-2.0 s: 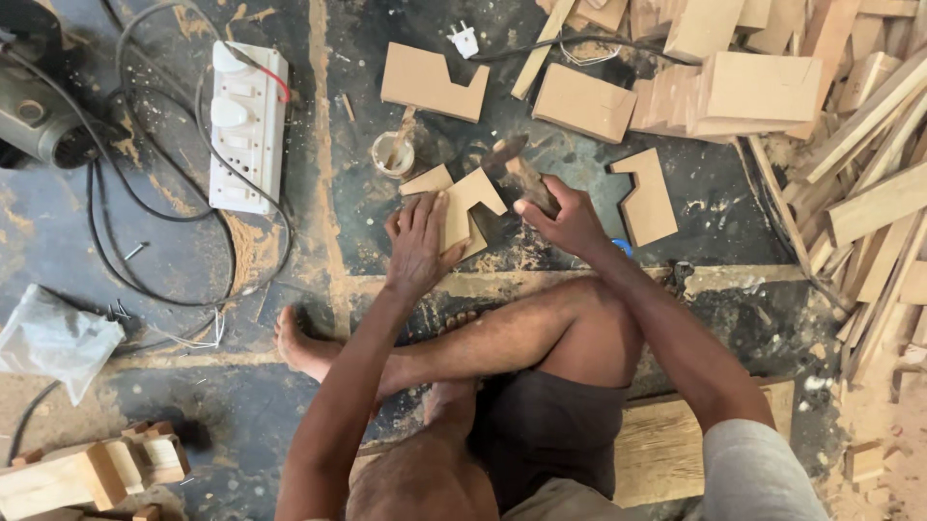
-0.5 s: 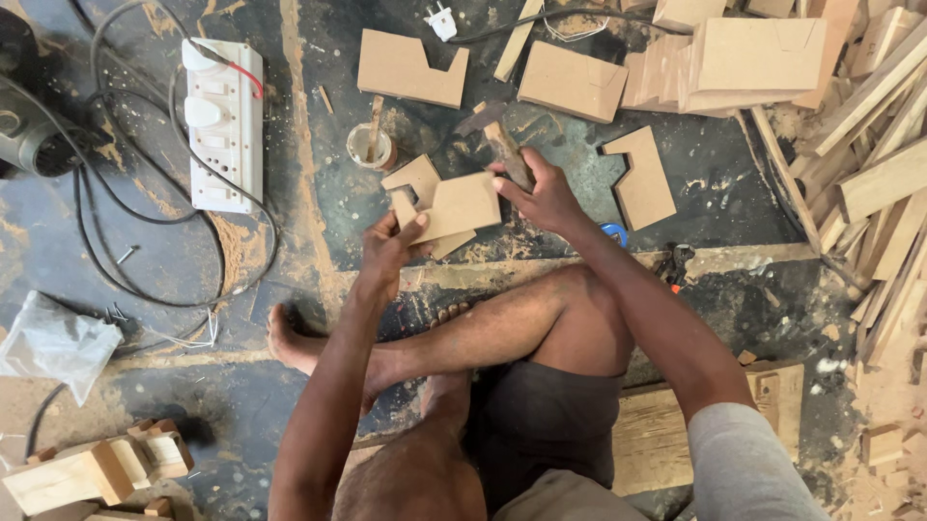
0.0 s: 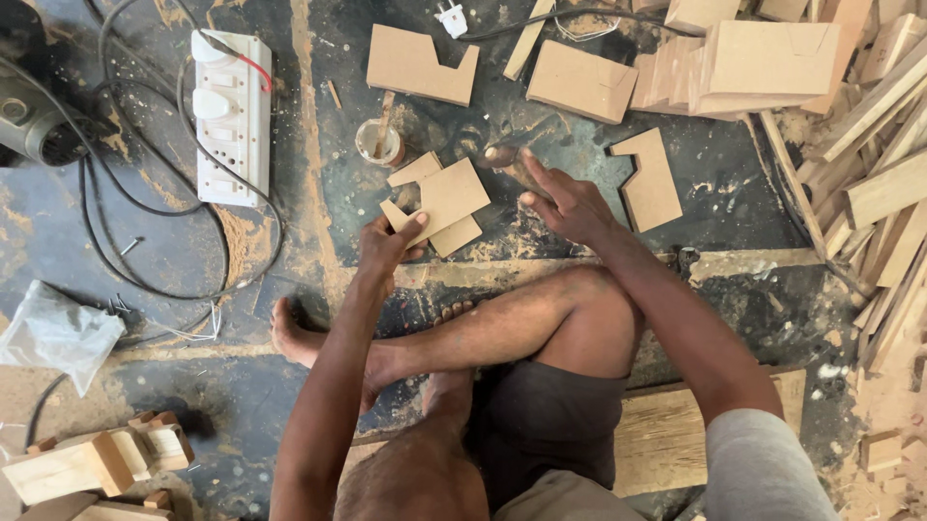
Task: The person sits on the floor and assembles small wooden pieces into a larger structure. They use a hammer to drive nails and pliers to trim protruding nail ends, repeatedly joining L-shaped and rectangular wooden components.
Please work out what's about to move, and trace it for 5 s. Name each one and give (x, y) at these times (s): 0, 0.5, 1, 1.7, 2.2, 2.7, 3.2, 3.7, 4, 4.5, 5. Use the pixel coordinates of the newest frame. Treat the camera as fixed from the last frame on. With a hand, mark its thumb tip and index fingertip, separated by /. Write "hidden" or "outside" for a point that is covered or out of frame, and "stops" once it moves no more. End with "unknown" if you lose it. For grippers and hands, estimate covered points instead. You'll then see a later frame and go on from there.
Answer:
wooden-handled hammer: (524, 171) (499, 188) (498, 181) (503, 189) (527, 186) (541, 194) stops
orange-handled pliers: (678, 268) (678, 268) (678, 268) (678, 268) (678, 268) (661, 266) (665, 260) (696, 328) (534, 481) outside outside
notched wooden board: (442, 201) (445, 202) (447, 202) (444, 197) (445, 192) (449, 218) (404, 228) (387, 307) (363, 358) (377, 422) (377, 406)
left hand: (424, 218)/(418, 215) (428, 218)/(422, 216) (427, 215)/(420, 213) (427, 207)/(406, 200) (437, 231)/(410, 199) (398, 221)/(437, 246) (344, 238)/(398, 262) (330, 372)/(367, 302) (344, 406)/(355, 331) (349, 453)/(371, 401) (334, 444)/(371, 395)
right hand: (523, 200)/(527, 151) (520, 212)/(504, 178) (515, 207)/(503, 169) (521, 210)/(525, 153) (536, 203)/(542, 171) (632, 258)/(675, 247) (639, 231)/(670, 243) (673, 283)/(658, 263) (522, 385)/(493, 350) (471, 411)/(437, 386) (459, 410)/(443, 408)

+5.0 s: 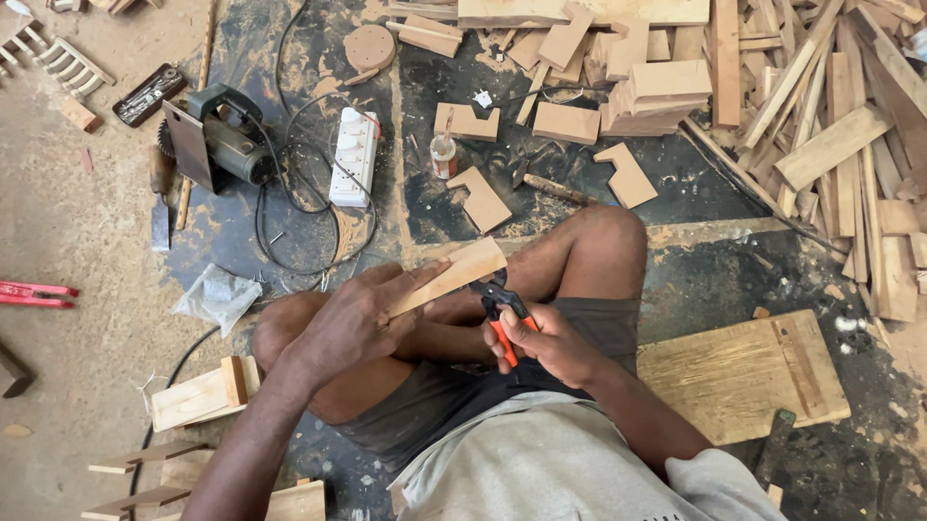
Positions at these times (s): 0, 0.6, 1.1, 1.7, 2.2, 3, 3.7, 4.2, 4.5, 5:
orange-handled pliers: (503, 313) (493, 327) (506, 325) (502, 310) (489, 269) (456, 268) (471, 286) (480, 299) (566, 273) (657, 308)
notched wooden board: (448, 278) (428, 293) (424, 299) (402, 263) (367, 208) (401, 219) (410, 240) (405, 235) (376, 223) (439, 226)
left hand: (415, 321)/(445, 257) (401, 342)/(432, 278) (397, 350)/(434, 294) (391, 322)/(408, 279) (380, 264)/(381, 248) (425, 269)/(420, 251) (431, 282)/(428, 266) (416, 280)/(412, 263) (386, 267)/(370, 256) (446, 248)/(441, 251)
right hand: (506, 317)/(494, 335) (497, 330)/(479, 336) (505, 342)/(495, 330) (502, 334)/(512, 346) (491, 280)/(487, 285) (470, 290)/(449, 297) (467, 313)/(453, 311) (483, 327)/(468, 332) (572, 296)/(558, 299) (669, 293)/(665, 315)

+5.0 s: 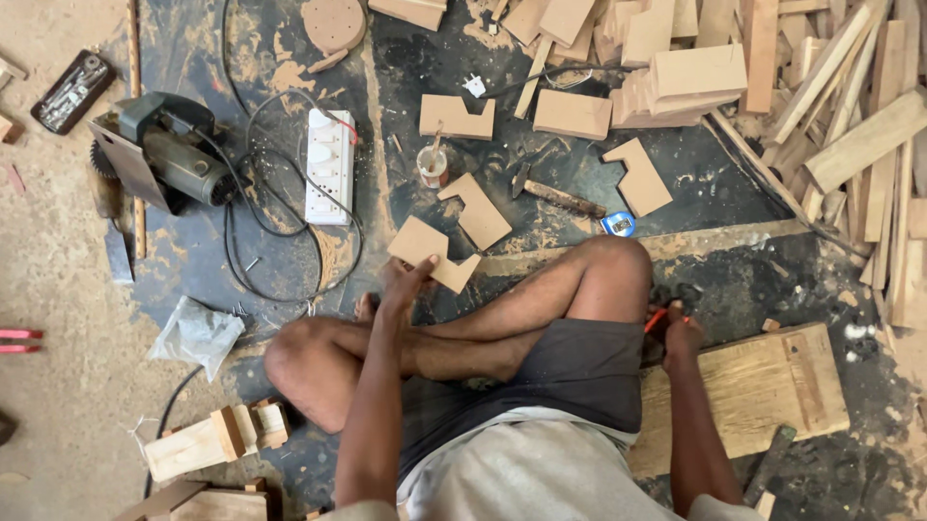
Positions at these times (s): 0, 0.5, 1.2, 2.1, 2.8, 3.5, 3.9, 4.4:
notched wooden board: (456, 117) (456, 117) (456, 117) (464, 125) (394, 85) (424, 255) (440, 294) (421, 321)
notched wooden board: hidden hidden hidden hidden (409, 112) (443, 238) (457, 262) (487, 291)
left hand: (439, 251)/(433, 250) (443, 260)/(408, 246) (428, 267)/(393, 256) (440, 175)/(450, 113) (407, 175)/(397, 133) (440, 295)/(451, 240) (466, 322)/(463, 246) (438, 342)/(439, 262)
right hand: (672, 284)/(666, 303) (644, 291)/(659, 315) (673, 293)/(680, 303) (608, 290)/(638, 268) (607, 267)/(632, 245) (466, 327)/(484, 227) (475, 339)/(473, 244) (503, 349)/(479, 276)

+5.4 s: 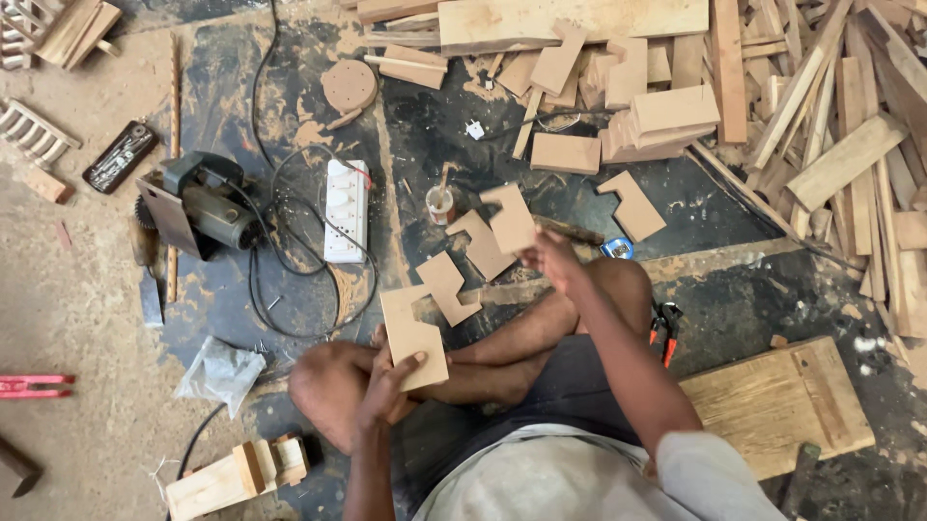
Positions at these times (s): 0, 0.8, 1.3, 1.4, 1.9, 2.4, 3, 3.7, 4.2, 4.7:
wooden-handled hammer: (569, 230) (569, 230) (555, 228) (555, 227) (551, 210) (533, 219) (529, 221) (528, 225) (541, 223) (560, 198)
notched wooden board: (413, 337) (433, 319) (483, 266) (488, 262) (494, 260) stops
notched wooden board: (510, 219) (487, 181) stops
left hand: (420, 357)/(421, 333) (448, 340)/(424, 307) (491, 283)/(475, 241) (495, 277)/(485, 235) (499, 288)/(484, 231) (502, 293)/(485, 237) (502, 297)/(484, 242) (501, 297)/(485, 243) (499, 296)/(484, 240) (497, 262)/(475, 249)
right hand: (527, 216)/(514, 221) (510, 266)/(516, 243) (561, 246)/(571, 225) (560, 248)/(569, 227) (558, 237)/(570, 222) (554, 255)/(543, 218) (551, 260)/(538, 231) (553, 260)/(536, 232) (553, 259)/(542, 223) (565, 238)/(576, 208)

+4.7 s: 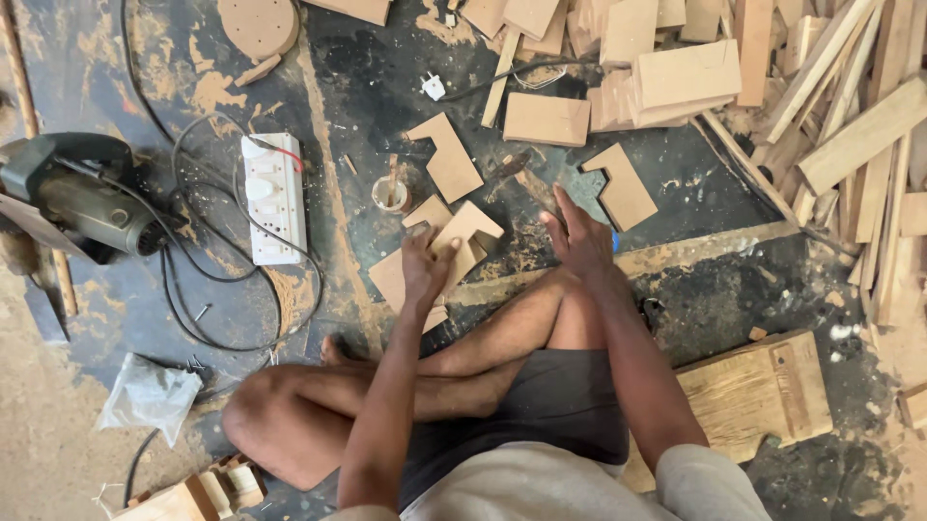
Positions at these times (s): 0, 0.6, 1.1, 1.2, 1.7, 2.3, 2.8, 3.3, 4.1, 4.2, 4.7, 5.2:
wooden-handled hammer: (537, 187) (525, 191) (523, 194) (518, 201) (517, 212) (497, 218) (491, 229) (489, 218) (492, 219) (491, 215) (534, 200) (552, 218)
notched wooden board: (462, 239) (443, 224) (462, 225) (462, 225) (444, 235) (448, 236) (447, 236) (449, 237) (448, 236) (448, 235) (444, 234) (442, 254)
left hand: (463, 235)/(438, 218) (445, 227)/(442, 228) (473, 260)/(452, 214) (465, 253)/(448, 202) (451, 261)/(452, 232) (451, 265)/(457, 237) (449, 265)/(459, 237) (451, 265)/(458, 237) (449, 264)/(457, 237) (449, 264)/(456, 236) (448, 261)/(453, 234) (398, 263)/(437, 258)
right hand: (541, 213)/(554, 178) (523, 205)/(534, 173) (523, 211)/(535, 186) (520, 218)/(531, 192) (523, 230)/(530, 201) (523, 237)/(501, 214) (520, 245)/(498, 220) (517, 236)/(496, 211) (519, 238)/(496, 215) (516, 236)/(497, 210) (537, 218)/(549, 197) (589, 191)/(600, 175)

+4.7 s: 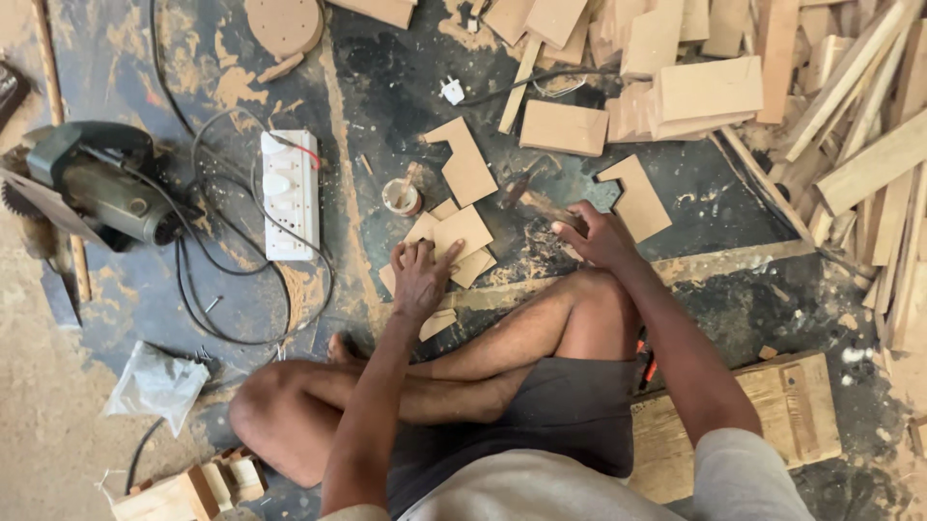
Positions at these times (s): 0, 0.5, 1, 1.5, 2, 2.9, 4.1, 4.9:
wooden-handled hammer: (547, 207) (565, 226) stops
orange-handled pliers: (646, 360) (646, 360) (653, 336) (679, 384) (570, 497) outside (487, 472) (548, 422)
notched wooden board: (455, 237) (453, 257) (471, 267) (459, 273) (434, 296) (439, 332) (422, 340) (342, 301)
left hand: (457, 265)/(464, 237) (409, 264)/(447, 261) (450, 298)/(470, 277) (447, 309)/(450, 274) (428, 328)/(417, 293) (411, 365)/(417, 328) (391, 374)/(405, 335) (356, 326)/(332, 298)
right hand: (548, 226)/(562, 205) (602, 201)/(613, 186) (622, 292)/(654, 292) (678, 279)/(670, 277) (570, 331)/(540, 319) (494, 360)/(478, 355) (480, 357)/(474, 359) (556, 291)/(536, 293)

